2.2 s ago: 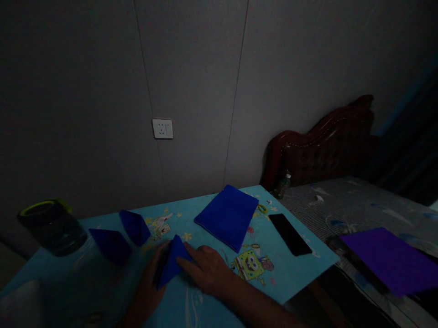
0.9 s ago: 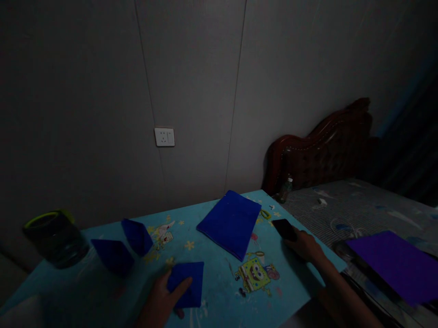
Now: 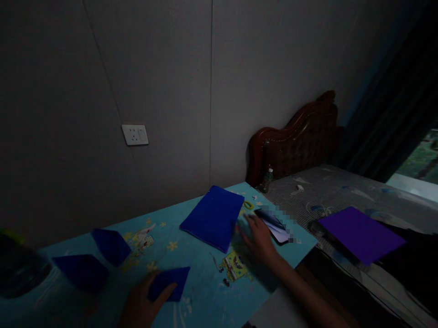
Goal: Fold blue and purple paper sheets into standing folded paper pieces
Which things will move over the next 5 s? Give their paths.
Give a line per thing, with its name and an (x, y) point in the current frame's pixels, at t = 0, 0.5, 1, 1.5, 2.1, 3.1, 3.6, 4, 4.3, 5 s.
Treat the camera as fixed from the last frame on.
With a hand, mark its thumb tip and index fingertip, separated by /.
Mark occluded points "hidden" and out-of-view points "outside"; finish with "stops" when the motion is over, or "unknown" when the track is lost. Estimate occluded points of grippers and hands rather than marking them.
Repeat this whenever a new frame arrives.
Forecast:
blue folded paper boat: (170, 284) (164, 287) (170, 281) (175, 255) (178, 251) (168, 270) (161, 286) (166, 262) (173, 260) (162, 263)
left hand: (172, 280)/(162, 277) (159, 273)/(158, 274) (155, 268)/(157, 272) (162, 273)/(158, 271) (167, 281)/(173, 266) (173, 279)/(181, 284) unknown
right hand: (244, 235)/(244, 218) (161, 290)/(159, 272) (176, 265)/(177, 259) (194, 227)/(195, 228) (179, 252)/(186, 232) (169, 257)/(168, 265) (170, 271)/(172, 285) (170, 259)/(170, 265) (172, 254)/(174, 263) (173, 256)/(166, 256)

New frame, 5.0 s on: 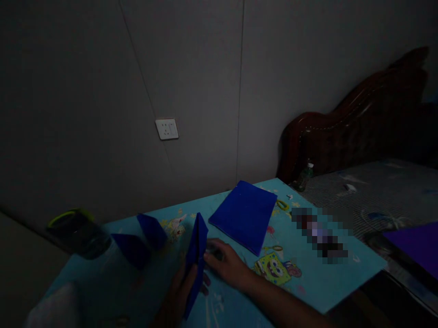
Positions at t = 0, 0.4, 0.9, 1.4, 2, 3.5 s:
blue folded paper boat: (196, 260) (196, 272) (183, 280) (167, 265) (152, 250) (132, 253)
blue folded paper boat: (132, 250) (132, 250) (132, 250) (132, 250) (122, 247) (136, 241)
right hand: (206, 255)/(199, 251) (205, 255)/(201, 257) (206, 258)/(201, 246) (201, 271)/(197, 267) (184, 240)/(188, 241) (240, 243)/(236, 230)

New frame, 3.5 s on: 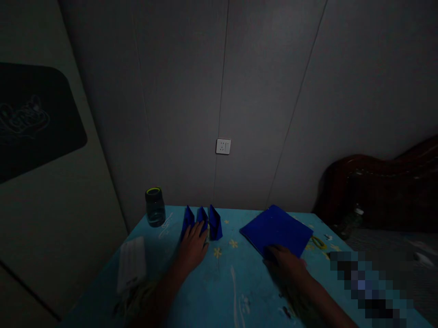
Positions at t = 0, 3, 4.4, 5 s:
blue paper sheet: (277, 232) (237, 266) (236, 283) (238, 280)
right hand: (269, 259)/(266, 246) (259, 290)/(251, 264) (242, 295)/(237, 276) (249, 278)/(245, 285)

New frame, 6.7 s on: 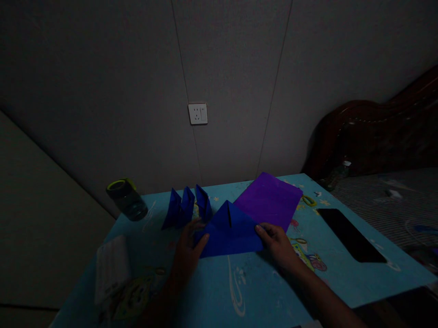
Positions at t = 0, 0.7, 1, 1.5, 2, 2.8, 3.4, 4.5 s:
blue paper sheet: (230, 232) (234, 229) (234, 229) (241, 241) (235, 239) (236, 237) (237, 230) (234, 221)
left hand: (207, 234)/(201, 222) (211, 236)/(209, 229) (208, 235)/(209, 233) (206, 245)/(212, 231) (205, 243)/(211, 225) (207, 242)/(210, 225) (208, 239)/(212, 232) (211, 235)/(208, 230)
right hand: (255, 227)/(252, 236) (259, 223)/(254, 229) (258, 224)/(252, 227) (261, 224)/(255, 219) (259, 230)/(249, 216) (259, 238)/(253, 218) (263, 231)/(255, 221) (263, 226)/(266, 223)

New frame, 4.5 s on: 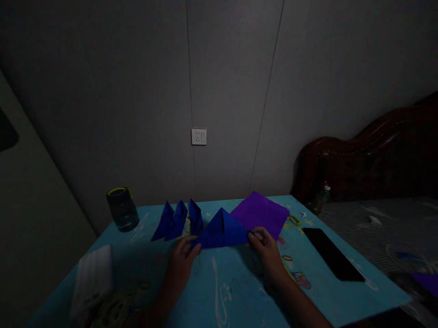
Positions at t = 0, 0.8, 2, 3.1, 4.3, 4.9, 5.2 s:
blue paper sheet: (223, 231) (226, 235) (225, 231) (222, 228) (216, 243) (223, 252) (225, 254)
left hand: (200, 244)/(198, 240) (195, 245)/(196, 243) (195, 242)/(195, 238) (203, 253)/(208, 244) (206, 247)/(203, 233) (212, 263)/(214, 241) (211, 268)/(216, 243)
right hand: (248, 235)/(252, 235) (250, 235)/(254, 233) (249, 235)/(250, 227) (238, 244)/(237, 241) (236, 253)/(238, 226) (242, 249)/(237, 244) (243, 250)/(236, 243)

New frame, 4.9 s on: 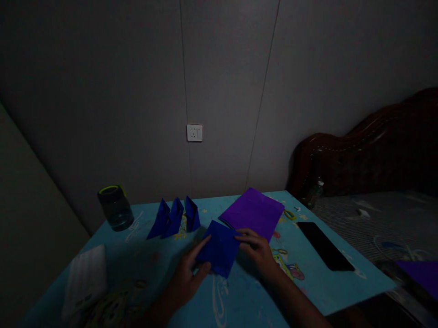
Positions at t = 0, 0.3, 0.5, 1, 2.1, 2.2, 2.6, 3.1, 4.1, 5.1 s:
blue paper sheet: (220, 248) (222, 249) (217, 247) (220, 249) (217, 243) (218, 244) (225, 248) (221, 247) (211, 252) (213, 252)
left hand: (209, 259)/(211, 237) (208, 264)/(213, 239) (199, 256)/(202, 238) (207, 256)/(207, 257) (212, 252)/(204, 228) (213, 253)/(206, 228) (217, 260)/(224, 261) (214, 257)/(213, 247) unknown
right hand: (238, 244)/(233, 239) (240, 245)/(233, 238) (238, 245)/(231, 241) (240, 243)/(236, 247) (225, 252)/(221, 231) (225, 251)/(219, 238) (225, 251)/(224, 242) (223, 250)/(232, 259) (227, 262)/(217, 243) (221, 261)/(217, 242)

